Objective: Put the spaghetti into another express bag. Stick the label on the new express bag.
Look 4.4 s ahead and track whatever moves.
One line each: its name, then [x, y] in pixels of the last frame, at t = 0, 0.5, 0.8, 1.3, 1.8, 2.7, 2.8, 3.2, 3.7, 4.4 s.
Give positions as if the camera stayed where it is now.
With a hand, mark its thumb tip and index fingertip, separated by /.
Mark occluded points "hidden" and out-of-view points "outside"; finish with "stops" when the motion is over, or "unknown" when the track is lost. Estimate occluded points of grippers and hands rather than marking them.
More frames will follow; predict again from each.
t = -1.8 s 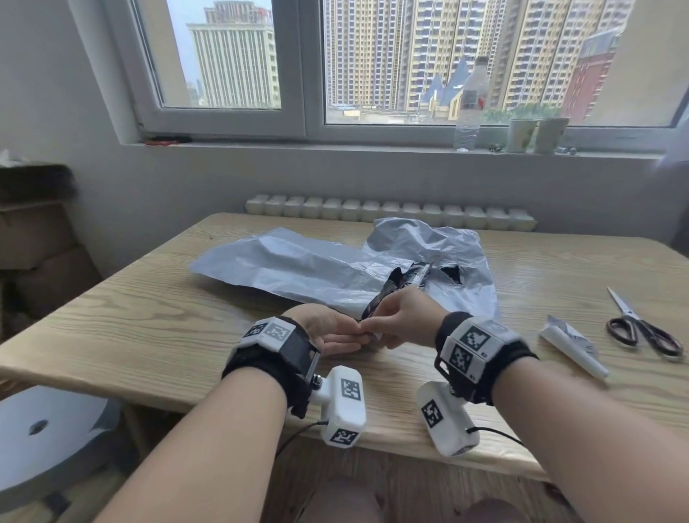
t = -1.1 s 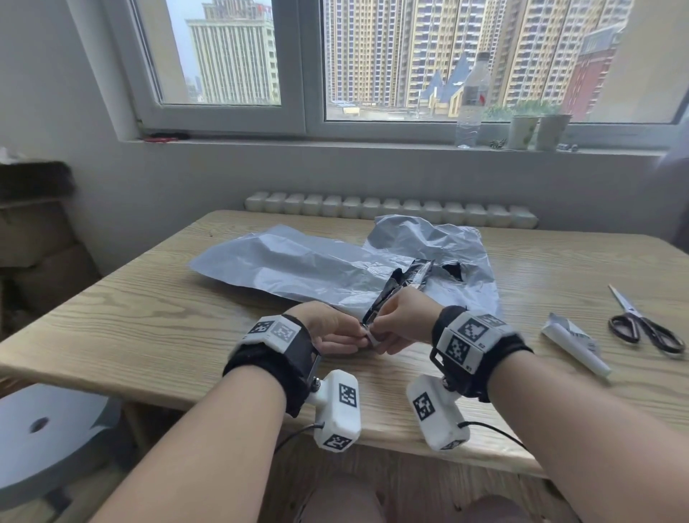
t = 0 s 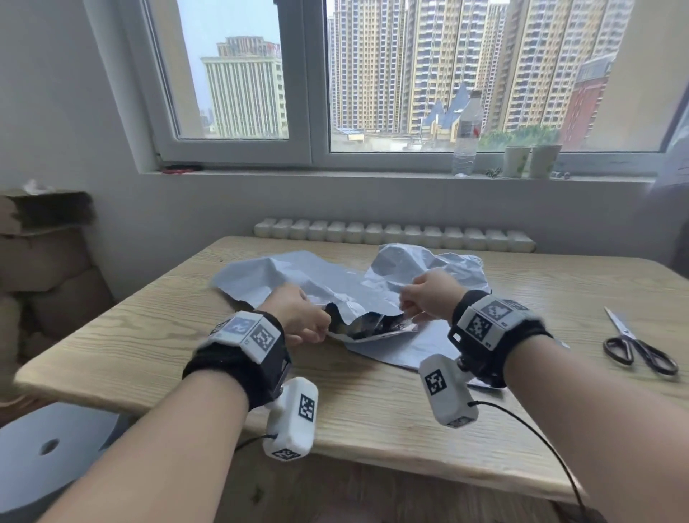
intact grey express bag: [307, 287] [304, 287] [308, 294] [314, 293] [314, 292] [310, 287] [310, 285] [332, 279] [320, 231] [310, 224]
clear plastic backing strip: [394, 320] [391, 300] [431, 286] [482, 272] [547, 356] [530, 386] stops
left hand: [320, 326]/[318, 324] [363, 342]/[359, 329] [353, 336]/[359, 327] [366, 330]/[373, 325] [363, 340]/[365, 334] [353, 321]/[358, 318] [352, 315]/[356, 314] [308, 273]/[322, 261] [274, 208]/[284, 197] [246, 195]/[230, 202]
right hand: [403, 294]/[403, 310] [413, 272]/[407, 276] [455, 261]/[451, 265] [543, 232]/[543, 230] [542, 285]/[536, 288] [506, 280]/[487, 278] [457, 288]/[444, 273] [375, 269]/[376, 273] [390, 210]/[386, 209] [387, 206]/[388, 202]

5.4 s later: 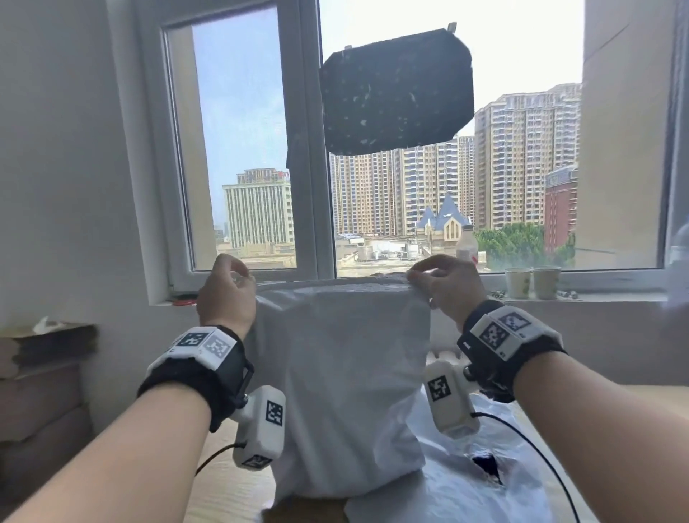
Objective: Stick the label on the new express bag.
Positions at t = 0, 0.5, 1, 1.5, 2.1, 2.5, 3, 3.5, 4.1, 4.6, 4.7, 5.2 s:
intact grey express bag: [342, 383] [342, 395] [343, 397] [327, 390] [366, 447] [404, 493] outside stops
clear plastic backing strip: outside outside outside outside outside outside outside outside outside outside outside [626, 520]
left hand: [246, 273]/[244, 271] [266, 324]/[270, 297] [260, 319]/[254, 325] [243, 294]/[242, 290] [257, 262]/[253, 279] [316, 363]/[308, 384] [377, 423]/[374, 404] [416, 448]/[408, 422] [584, 502]/[573, 489] [598, 521]/[586, 498] outside/[589, 486] [612, 516]/[610, 521]
right hand: [405, 271]/[409, 272] [408, 290]/[407, 279] [412, 284]/[411, 291] [404, 290]/[410, 287] [443, 264]/[430, 258] [455, 367]/[461, 378] [414, 439]/[417, 411] [460, 447]/[462, 430] outside outside outside outside

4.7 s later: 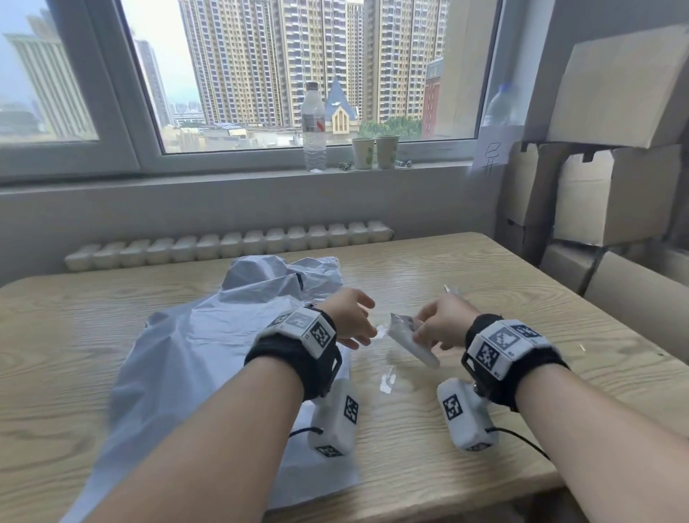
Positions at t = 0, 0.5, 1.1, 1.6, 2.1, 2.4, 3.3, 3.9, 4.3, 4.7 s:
white shipping label: [411, 339] [424, 325] [426, 306] [427, 297] [402, 303] [404, 306] [409, 319] [412, 318] [441, 290] [428, 285]
clear plastic backing strip: [388, 372] [387, 321] [389, 314] [389, 314] [379, 303] [381, 304] [379, 303] [374, 305] [378, 307] [381, 313]
left hand: [377, 332]/[373, 306] [382, 322]/[379, 325] [381, 306]/[376, 312] [382, 312]/[375, 317] [382, 302]/[375, 308] [384, 305]/[377, 308] [375, 314]/[366, 317] [359, 313]/[356, 317] [388, 310]/[369, 316] [371, 303]/[369, 305]
right hand: [415, 340]/[414, 333] [425, 325]/[424, 316] [436, 302]/[440, 306] [439, 291]/[448, 296] [410, 314]/[429, 291] [412, 291]/[418, 285] [407, 305]/[414, 305] [421, 302]/[430, 302] [446, 273]/[452, 277] [432, 266]/[433, 271]

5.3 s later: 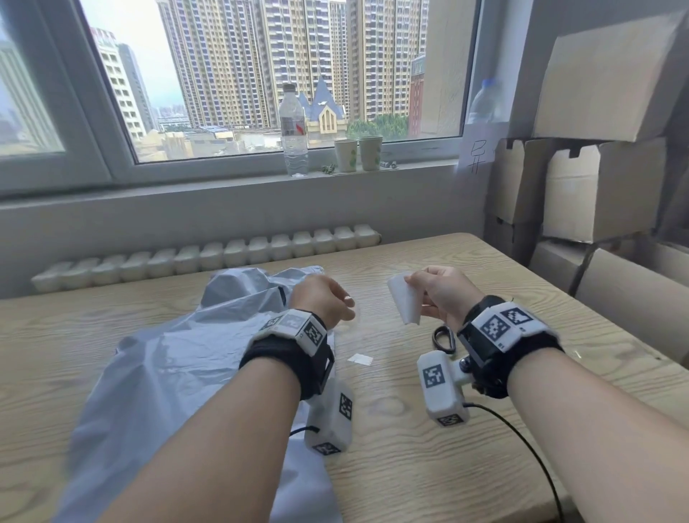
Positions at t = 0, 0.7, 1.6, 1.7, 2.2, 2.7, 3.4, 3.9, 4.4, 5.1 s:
white shipping label: [405, 297] [404, 292] [405, 290] [404, 290] [403, 277] [403, 265] [397, 276] [382, 285] [376, 284] [306, 303]
clear plastic backing strip: [360, 345] [359, 306] [358, 321] [345, 319] hidden hidden hidden hidden hidden [310, 327]
left hand: [351, 316]/[354, 305] [354, 298]/[353, 291] [362, 299]/[357, 296] [350, 298]/[355, 298] [333, 306]/[356, 293] [316, 300]/[335, 287] [336, 329]/[336, 320] [323, 348]/[321, 336] [322, 299]/[318, 293] [286, 286]/[288, 290]
right hand: [405, 276]/[408, 281] [404, 270]/[410, 275] [404, 268]/[412, 274] [402, 268]/[411, 273] [405, 254]/[413, 260] [404, 241]/[410, 250] [399, 253]/[404, 258] [385, 262]/[391, 266] [379, 261]/[385, 267] [291, 286]/[303, 289]

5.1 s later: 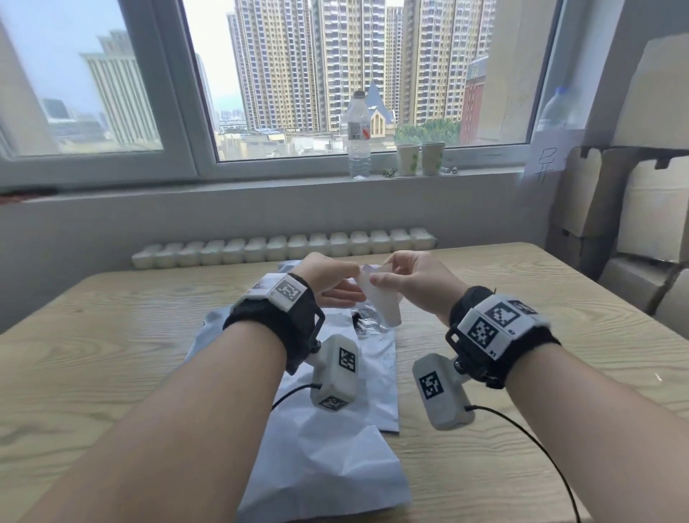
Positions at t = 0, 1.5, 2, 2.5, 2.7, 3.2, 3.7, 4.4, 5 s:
white shipping label: [380, 293] [244, 346] [245, 358] [249, 366] [243, 363] stops
left hand: [359, 277]/[359, 281] [253, 382]/[251, 320] [257, 395]/[253, 326] [256, 399]/[244, 338] [248, 364]/[233, 321] [252, 364]/[250, 329] [253, 360]/[247, 327] [239, 352]/[235, 323] [249, 359]/[242, 329]
right hand: [368, 277]/[379, 280] [275, 378]/[275, 324] [272, 387]/[275, 343] [280, 395]/[289, 350] [292, 365]/[299, 339] [278, 366]/[289, 367] [271, 358]/[283, 349] [240, 365]/[244, 337] [248, 377]/[256, 344]

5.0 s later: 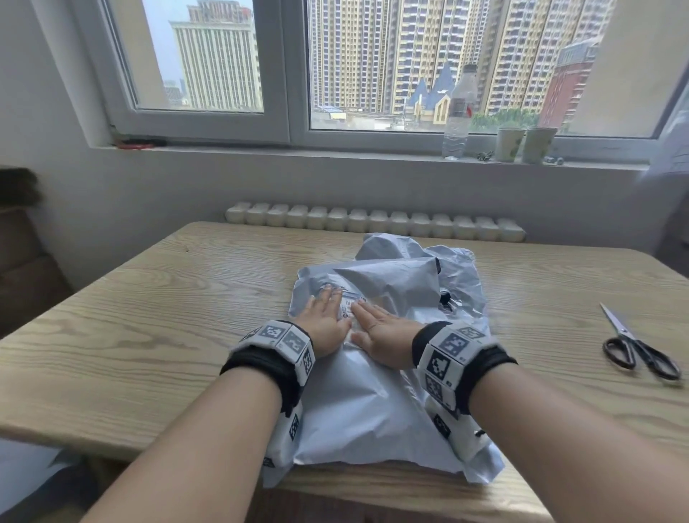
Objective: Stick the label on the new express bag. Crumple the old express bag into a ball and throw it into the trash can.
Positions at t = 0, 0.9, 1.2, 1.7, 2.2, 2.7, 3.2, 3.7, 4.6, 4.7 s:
intact grey express bag: [368, 367] [368, 367] [368, 367] [368, 367] [368, 367] [368, 367] [377, 367] [374, 364] [383, 360] [378, 359]
white shipping label: [350, 310] [350, 310] [350, 310] [350, 310] [350, 310] [350, 310] [350, 310] [366, 319] [369, 313] [365, 313]
left hand: [347, 316]/[338, 288] [361, 294]/[347, 275] [353, 289]/[337, 267] [356, 339]/[341, 298] [343, 340]/[318, 298] [351, 332]/[340, 298] [313, 329]/[290, 313] [298, 321]/[317, 311] [344, 331]/[329, 313] [340, 333]/[329, 312]
right hand: [351, 331]/[355, 303] [378, 306]/[386, 286] [377, 295]/[386, 276] [366, 342]/[370, 318] [358, 359]/[359, 326] [358, 357]/[360, 325] [428, 330]/[430, 314] [436, 330]/[433, 332] [431, 334]/[438, 344] [422, 333]/[429, 333]

